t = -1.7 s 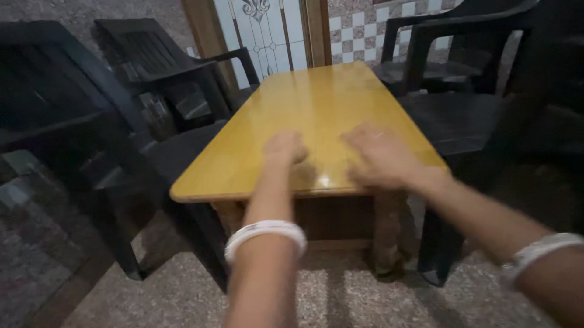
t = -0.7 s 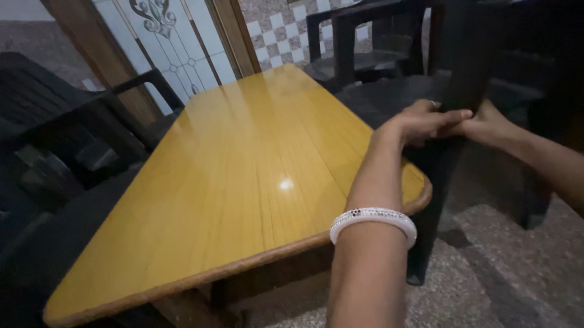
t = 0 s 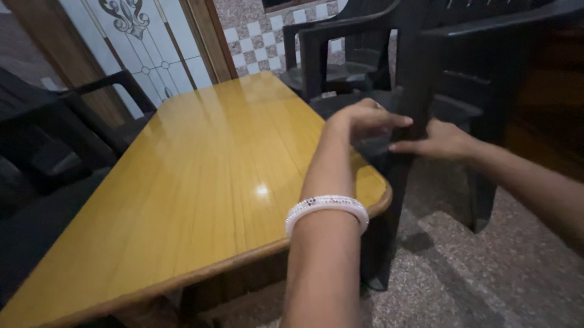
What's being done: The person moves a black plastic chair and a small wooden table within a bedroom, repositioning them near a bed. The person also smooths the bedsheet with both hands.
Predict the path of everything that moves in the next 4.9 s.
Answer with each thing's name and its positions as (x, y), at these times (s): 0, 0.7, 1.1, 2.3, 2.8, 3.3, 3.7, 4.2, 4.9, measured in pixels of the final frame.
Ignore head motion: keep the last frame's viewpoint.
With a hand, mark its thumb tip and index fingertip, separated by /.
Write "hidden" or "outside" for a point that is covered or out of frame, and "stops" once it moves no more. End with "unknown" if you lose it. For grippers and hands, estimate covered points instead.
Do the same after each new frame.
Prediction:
black plastic chair: (339, 62) (339, 62) (339, 62) (339, 62) (342, 57) (336, 60) (337, 57) (329, 52) (295, 46)
left hand: (409, 124)/(396, 121) (313, 72)/(306, 97) (277, 79)/(271, 81) (294, 24)/(289, 38) (333, 46)/(330, 61) (336, 59)/(327, 78) (333, 62)/(325, 81) (322, 71)/(314, 83) (199, 104)/(196, 106)
right hand: (398, 151)/(414, 134) (329, 104)/(346, 99) (296, 55)/(299, 55) (330, 37)/(336, 43) (340, 71)/(340, 72) (336, 75)/(337, 79) (333, 76)/(333, 80) (325, 80)/(325, 81) (232, 102)/(235, 99)

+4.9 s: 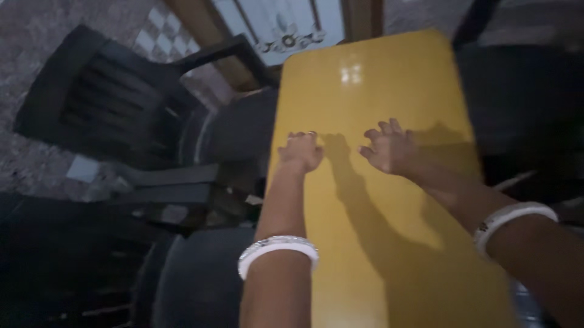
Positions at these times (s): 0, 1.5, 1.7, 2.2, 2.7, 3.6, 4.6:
left hand: (317, 149)/(312, 138) (217, 155)/(211, 141) (213, 176)/(204, 150) (231, 178)/(206, 148) (231, 191)/(207, 159) (72, 307)/(45, 288) (83, 313)/(82, 287)
right hand: (361, 150)/(368, 133) (229, 151)/(243, 143) (233, 185)/(223, 147) (242, 190)/(217, 154) (244, 197)/(219, 167) (80, 326)/(71, 292) outside/(41, 322)

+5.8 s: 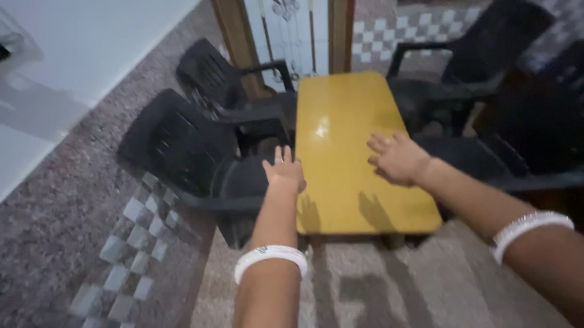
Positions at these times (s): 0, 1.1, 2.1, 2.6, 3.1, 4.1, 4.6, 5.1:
left hand: (300, 181)/(297, 158) (311, 165)/(320, 149) (325, 279)/(341, 273) outside outside unknown
right hand: (378, 173)/(374, 160) (362, 176)/(368, 164) outside outside outside unknown

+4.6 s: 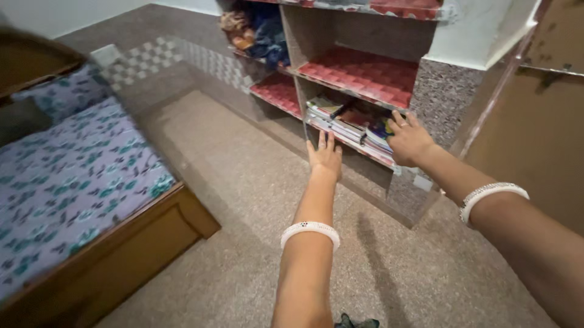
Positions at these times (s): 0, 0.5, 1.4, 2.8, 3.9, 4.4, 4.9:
left hand: (336, 165)/(338, 144) (377, 163)/(379, 129) (261, 150)/(257, 124) (168, 89)/(166, 85) (130, 57)/(128, 53) (103, 62)/(100, 60) (69, 81)/(60, 79)
right hand: (397, 152)/(395, 142) (417, 140)/(415, 128) (282, 123)/(275, 108) (176, 75)/(170, 66) (145, 51)/(142, 43) (118, 59)/(112, 53) (81, 78)/(71, 75)

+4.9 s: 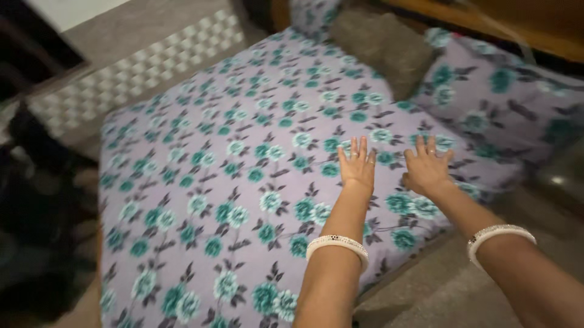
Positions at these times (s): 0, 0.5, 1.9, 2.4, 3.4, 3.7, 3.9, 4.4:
olive-brown patterned cushion: (400, 56) (400, 56) (400, 56) (400, 56) (334, 59) (334, 60) (335, 60) (335, 73)
left hand: (367, 171)/(372, 150) (305, 147)/(300, 126) (344, 57)/(326, 68) (342, 59)/(327, 75) (333, 66)/(326, 84) (336, 76)/(330, 89) (329, 81)/(320, 86) (326, 85)/(318, 91)
right hand: (408, 178)/(408, 154) (355, 141)/(346, 127) (364, 60)/(360, 51) (349, 68)/(348, 52) (336, 67)/(344, 63) (337, 68)/(333, 53) (322, 76)/(312, 67) (323, 77)/(318, 70)

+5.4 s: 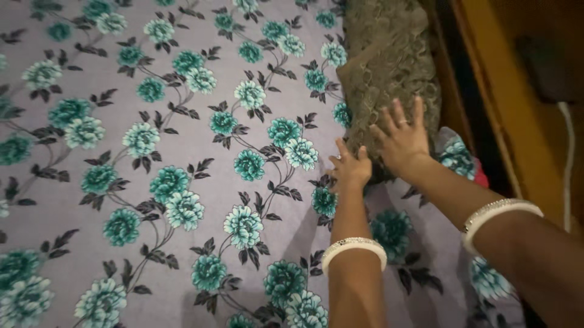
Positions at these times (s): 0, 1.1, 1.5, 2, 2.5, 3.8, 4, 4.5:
left hand: (364, 146)/(336, 140) outside outside outside outside unknown
right hand: (379, 152)/(372, 126) (245, 324)/(253, 276) outside/(124, 320) outside outside unknown

